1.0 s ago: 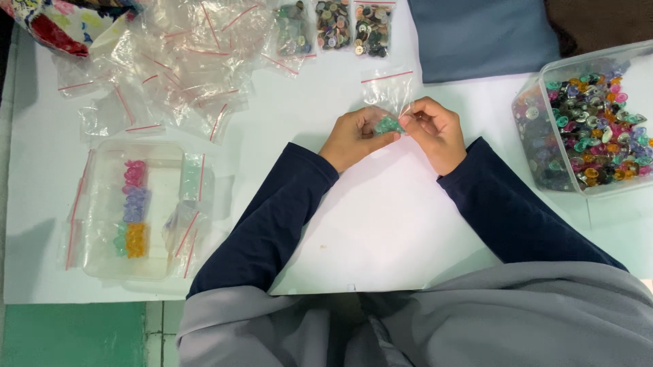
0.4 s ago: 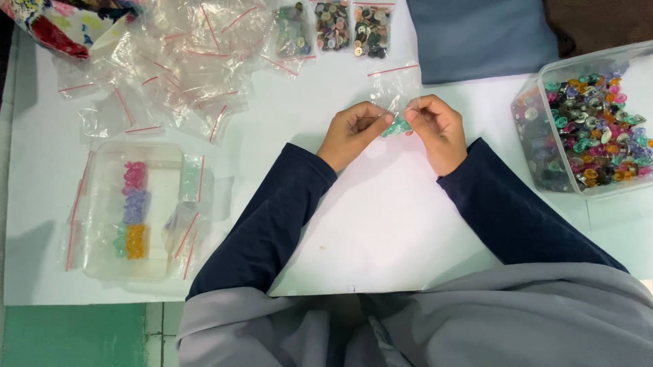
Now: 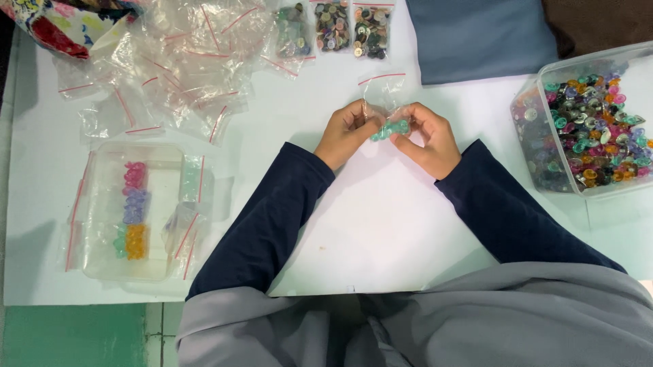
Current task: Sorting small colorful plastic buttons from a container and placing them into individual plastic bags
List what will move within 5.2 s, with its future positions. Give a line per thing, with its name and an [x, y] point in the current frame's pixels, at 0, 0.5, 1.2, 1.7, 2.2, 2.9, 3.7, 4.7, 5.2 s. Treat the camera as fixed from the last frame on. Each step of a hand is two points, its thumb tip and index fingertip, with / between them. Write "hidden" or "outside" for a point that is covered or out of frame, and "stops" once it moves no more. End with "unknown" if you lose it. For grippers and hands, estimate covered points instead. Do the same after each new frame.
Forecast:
small clear zip bag of teal buttons: [386, 107] [382, 107] [384, 109] [392, 109] [391, 118] [382, 143] [373, 152] [107, 193] [115, 176]
left hand: [381, 119]/[378, 123] [387, 120]/[384, 122] [389, 121]/[385, 122] [390, 128]/[386, 127] [382, 127]/[388, 118] [374, 113]/[382, 133] [351, 126]/[367, 142] [101, 226]/[90, 227] [125, 192]/[122, 198]
right hand: [388, 136]/[394, 122] [391, 135]/[395, 127] [394, 127]/[393, 125] [395, 124]/[395, 125] [406, 115]/[396, 126] [407, 114]/[395, 138] [374, 151]/[375, 149] [121, 193]/[119, 185] [131, 174]/[121, 158]

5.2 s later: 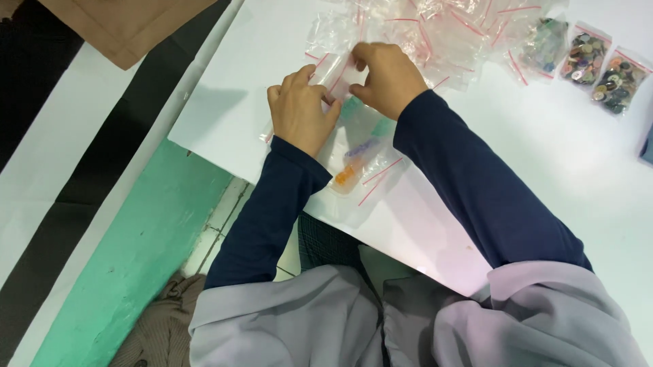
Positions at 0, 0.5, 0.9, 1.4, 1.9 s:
left hand: [338, 101]/[331, 105] [336, 93]/[318, 60] [329, 85]/[323, 56] [324, 82]/[324, 64] [330, 78]/[317, 58]
right hand: [353, 88]/[359, 71] [360, 112]/[357, 115] [359, 113]/[353, 111] stops

